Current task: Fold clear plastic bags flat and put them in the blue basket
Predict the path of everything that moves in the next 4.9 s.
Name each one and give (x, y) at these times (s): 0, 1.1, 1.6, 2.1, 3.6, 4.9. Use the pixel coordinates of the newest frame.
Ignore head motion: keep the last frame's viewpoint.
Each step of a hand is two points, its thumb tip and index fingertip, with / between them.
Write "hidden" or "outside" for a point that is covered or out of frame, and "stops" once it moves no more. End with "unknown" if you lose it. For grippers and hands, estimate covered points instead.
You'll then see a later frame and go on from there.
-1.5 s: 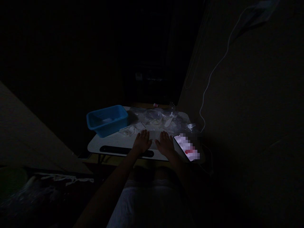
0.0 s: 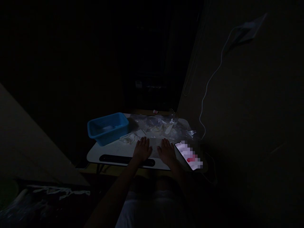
left hand: (151, 147)/(148, 139) (151, 147)/(148, 139) (151, 147)/(148, 138) (151, 147)/(148, 139) (144, 143)/(145, 138) (158, 156)/(163, 153)
right hand: (158, 147)/(162, 140) (159, 146)/(162, 139) (159, 146)/(163, 139) (158, 147)/(161, 139) (163, 144)/(165, 137) (168, 146)/(167, 138)

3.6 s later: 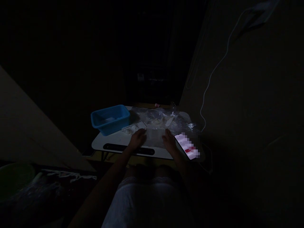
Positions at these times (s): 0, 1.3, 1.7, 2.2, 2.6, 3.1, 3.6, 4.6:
clear plastic bag: (155, 138) (157, 137) (157, 136) (158, 133) (157, 132) (154, 140) (153, 141) (153, 143)
left hand: (145, 134)/(146, 130) (158, 147)/(162, 144) (159, 142)/(161, 140) (155, 139)/(156, 136) (149, 132)/(152, 132) (149, 133)/(149, 135) (147, 136)/(147, 137) (143, 139)/(145, 139)
right hand: (163, 136)/(165, 130) (167, 138)/(167, 131) (168, 137)/(167, 130) (168, 137)/(166, 130) (168, 134)/(167, 129) (162, 133)/(159, 135) (161, 136)/(160, 136) (161, 140)/(161, 138)

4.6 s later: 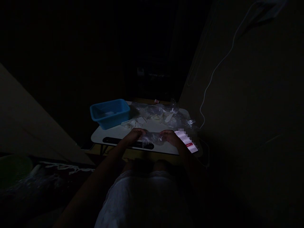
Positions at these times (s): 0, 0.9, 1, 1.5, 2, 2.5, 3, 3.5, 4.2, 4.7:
left hand: (143, 134)/(145, 134) (147, 134)/(147, 128) (147, 134)/(146, 128) unknown
right hand: (161, 136)/(160, 134) (161, 132)/(163, 128) (161, 132)/(163, 128) (161, 132)/(163, 128) (165, 130)/(165, 124) (149, 137)/(150, 131) (159, 136)/(162, 129) (151, 138)/(152, 131) (160, 136)/(163, 129) (151, 138)/(151, 130)

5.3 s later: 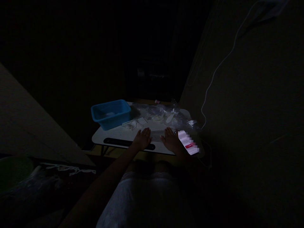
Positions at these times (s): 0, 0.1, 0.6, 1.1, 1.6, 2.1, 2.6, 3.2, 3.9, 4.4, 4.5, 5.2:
left hand: (151, 138)/(150, 130) (151, 138)/(150, 130) (150, 138)/(150, 131) (151, 138)/(151, 131) (146, 133)/(148, 129) (148, 138)/(148, 131) (148, 138)/(148, 131) (149, 138)/(148, 130) (149, 138)/(147, 130) (149, 138)/(148, 130) (149, 138)/(148, 129) (151, 130)/(150, 131)
right hand: (161, 136)/(165, 130) (162, 135)/(167, 129) (153, 139)/(154, 132) (163, 136)/(166, 130) (163, 137)/(166, 130) (164, 136)/(167, 128) (150, 138)/(151, 131) (162, 133)/(166, 127) (164, 136)/(165, 129) (159, 137)/(154, 129) (158, 137)/(155, 128) (157, 134)/(159, 135)

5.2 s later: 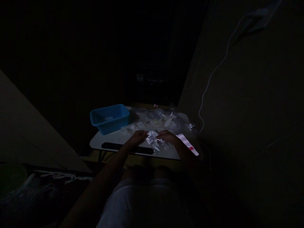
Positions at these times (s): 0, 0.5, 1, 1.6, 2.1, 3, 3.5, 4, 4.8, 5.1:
clear plastic bag: (155, 141) (153, 134) (153, 133) (153, 132) (153, 134) (153, 136) (153, 135) (154, 135) (152, 135) (152, 135)
left hand: (150, 135)/(149, 136) (149, 129)/(149, 130) (152, 133)/(151, 135) (150, 132)/(150, 134) (149, 133)/(149, 133) (147, 134)/(150, 134) (147, 128)/(147, 126) (152, 137)/(155, 131) (150, 136)/(149, 129) (150, 136)/(148, 129)
right hand: (156, 138)/(158, 139) (155, 132)/(155, 134) (157, 132)/(156, 135) (157, 132)/(157, 136) (158, 133)/(157, 136) (160, 132)/(157, 130) (157, 134)/(157, 128) (163, 134)/(160, 128) (155, 135)/(156, 129) (152, 137)/(153, 130)

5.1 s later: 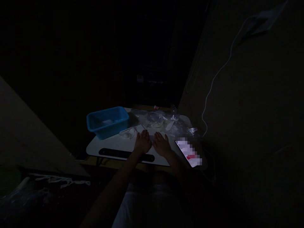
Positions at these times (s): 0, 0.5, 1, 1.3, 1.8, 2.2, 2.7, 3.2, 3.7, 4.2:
left hand: (150, 140)/(148, 133) (150, 140)/(151, 132) (154, 141)/(154, 135) (154, 141)/(154, 135) (153, 139)/(152, 134) (151, 139)/(150, 133) (150, 140)/(149, 133) (150, 140)/(149, 132) (151, 139)/(152, 132) (154, 140)/(154, 135)

